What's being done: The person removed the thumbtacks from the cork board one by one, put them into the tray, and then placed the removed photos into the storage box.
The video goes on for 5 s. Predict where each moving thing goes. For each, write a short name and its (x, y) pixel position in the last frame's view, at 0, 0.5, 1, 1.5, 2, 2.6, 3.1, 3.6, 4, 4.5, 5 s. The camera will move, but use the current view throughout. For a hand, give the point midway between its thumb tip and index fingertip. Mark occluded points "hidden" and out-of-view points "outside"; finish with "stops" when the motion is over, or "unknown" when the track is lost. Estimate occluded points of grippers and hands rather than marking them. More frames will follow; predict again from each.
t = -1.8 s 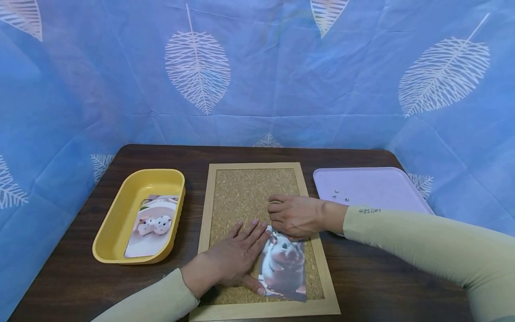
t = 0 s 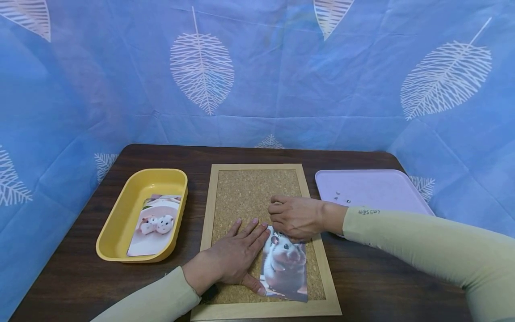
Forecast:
right hand: (286, 230) (287, 230) (287, 229) (288, 226) (289, 221) (299, 211) (329, 198) (362, 196) (371, 200) (370, 203) (359, 203)

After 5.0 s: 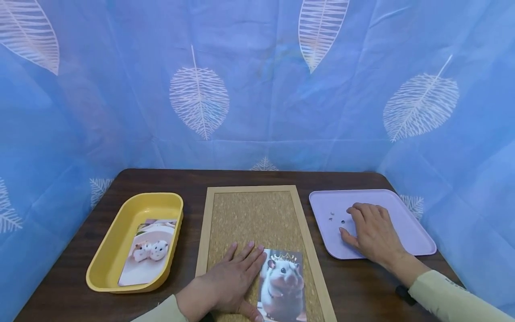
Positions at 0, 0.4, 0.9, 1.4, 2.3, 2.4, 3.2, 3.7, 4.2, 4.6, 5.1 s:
photo of a crowned hamster: (282, 287) (282, 287) (282, 287) (282, 287) (282, 287) (282, 287) (282, 287) (282, 287) (274, 275) stops
right hand: (352, 220) (332, 231) (305, 258) (299, 277) stops

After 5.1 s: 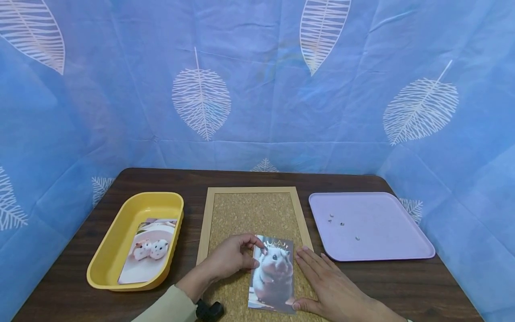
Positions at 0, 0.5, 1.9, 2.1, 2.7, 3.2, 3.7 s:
photo of a crowned hamster: (272, 274) (264, 260) (199, 233) (185, 231) (141, 224) (140, 243) (146, 251)
left hand: (268, 256) (259, 245) (194, 218) (180, 214) (139, 211) (141, 228) (143, 237)

